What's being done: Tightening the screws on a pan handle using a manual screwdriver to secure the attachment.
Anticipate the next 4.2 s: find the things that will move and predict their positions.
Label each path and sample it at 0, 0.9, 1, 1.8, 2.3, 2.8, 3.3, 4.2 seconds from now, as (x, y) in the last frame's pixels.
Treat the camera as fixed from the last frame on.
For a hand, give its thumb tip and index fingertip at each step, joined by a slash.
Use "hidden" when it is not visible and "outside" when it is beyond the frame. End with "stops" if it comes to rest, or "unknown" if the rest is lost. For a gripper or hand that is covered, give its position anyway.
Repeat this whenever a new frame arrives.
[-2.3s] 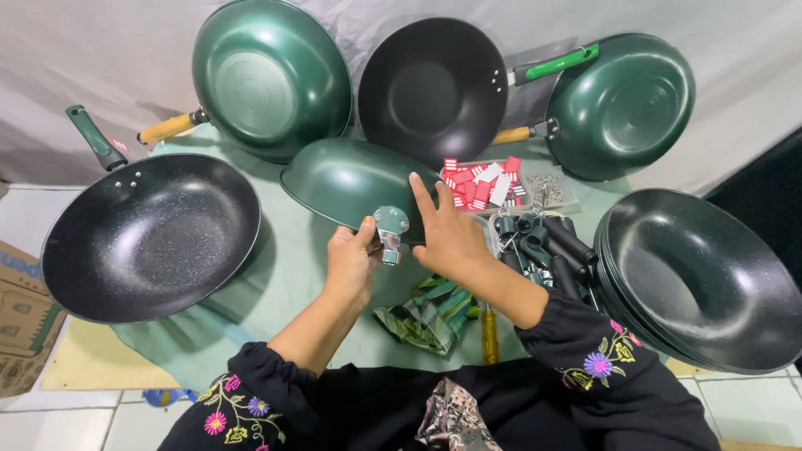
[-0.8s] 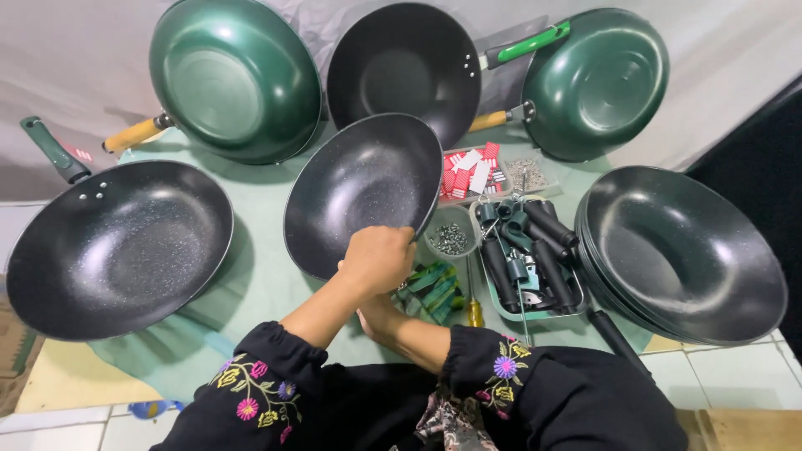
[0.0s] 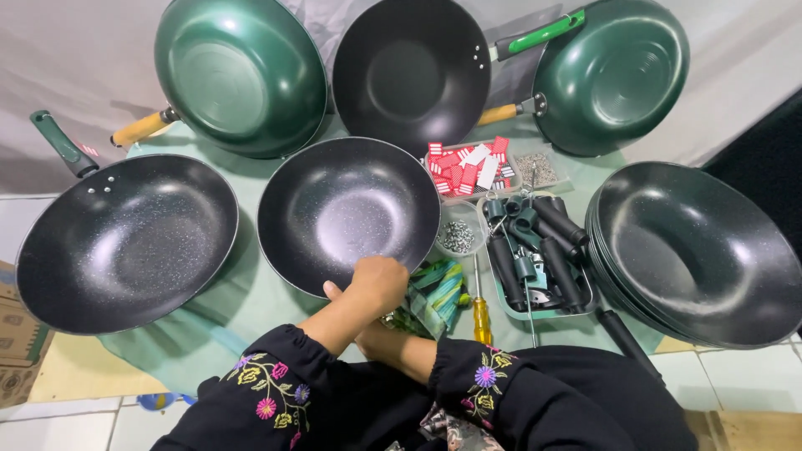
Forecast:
green wok with black speckled interior and metal handle bracket: (348, 215) (343, 227) (343, 227) (345, 230) (344, 231) (344, 231) (344, 231) (344, 241)
yellow-handled screwdriver: (480, 303) (480, 303) (480, 303) (480, 303) (477, 318) (469, 274) (394, 211) (368, 218)
green striped cloth: (431, 298) (431, 298) (431, 298) (427, 307) stops
left hand: (398, 286)/(392, 286) (422, 264)/(423, 251) (421, 263)/(422, 250) (423, 285)/(417, 271) (414, 297)/(402, 286) (444, 280)/(430, 273) (375, 247)/(373, 239) (350, 249)/(346, 237)
right hand: (330, 296)/(334, 294) (428, 254)/(424, 269) (434, 240)/(435, 255) (467, 291)/(469, 293) (468, 299)/(465, 292) (468, 254)/(463, 242) (451, 173)/(445, 147) (429, 206)/(427, 195)

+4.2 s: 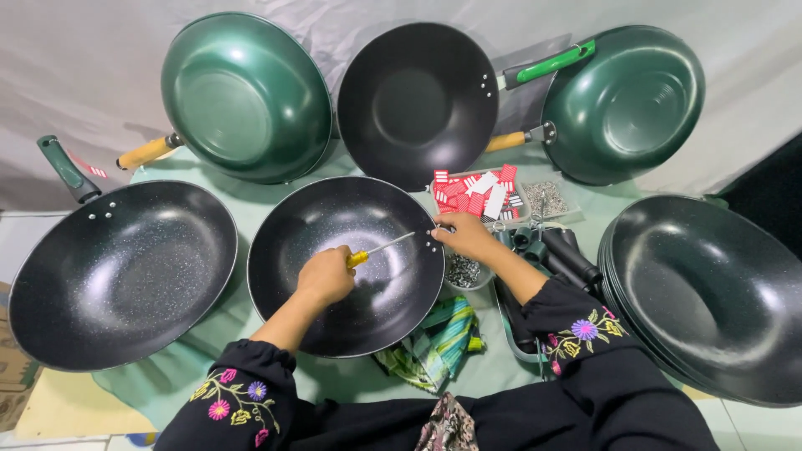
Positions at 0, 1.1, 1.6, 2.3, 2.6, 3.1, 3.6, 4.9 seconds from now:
right hand: (434, 231)/(433, 219) (435, 226)/(436, 233) (434, 226)/(437, 237) stops

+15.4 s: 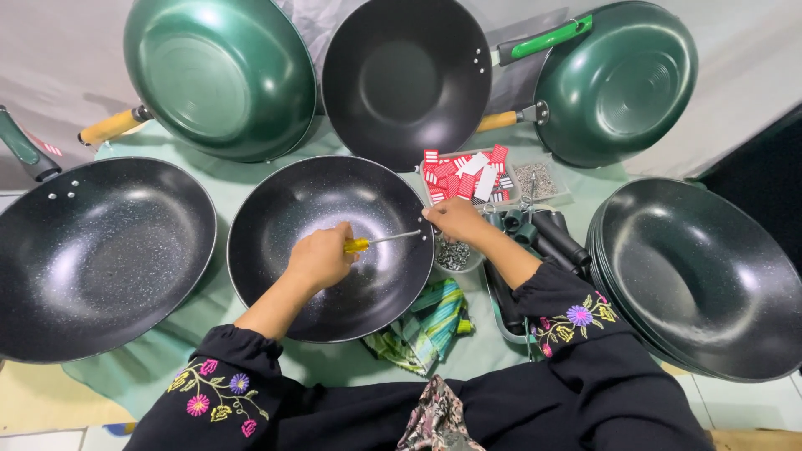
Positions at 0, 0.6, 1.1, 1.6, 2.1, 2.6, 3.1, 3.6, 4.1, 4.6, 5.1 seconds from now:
right hand: (426, 211)/(429, 222) (428, 211)/(429, 220) (428, 210)/(430, 217) (423, 210)/(427, 215) (423, 217)/(429, 217) (420, 226)/(429, 219) stops

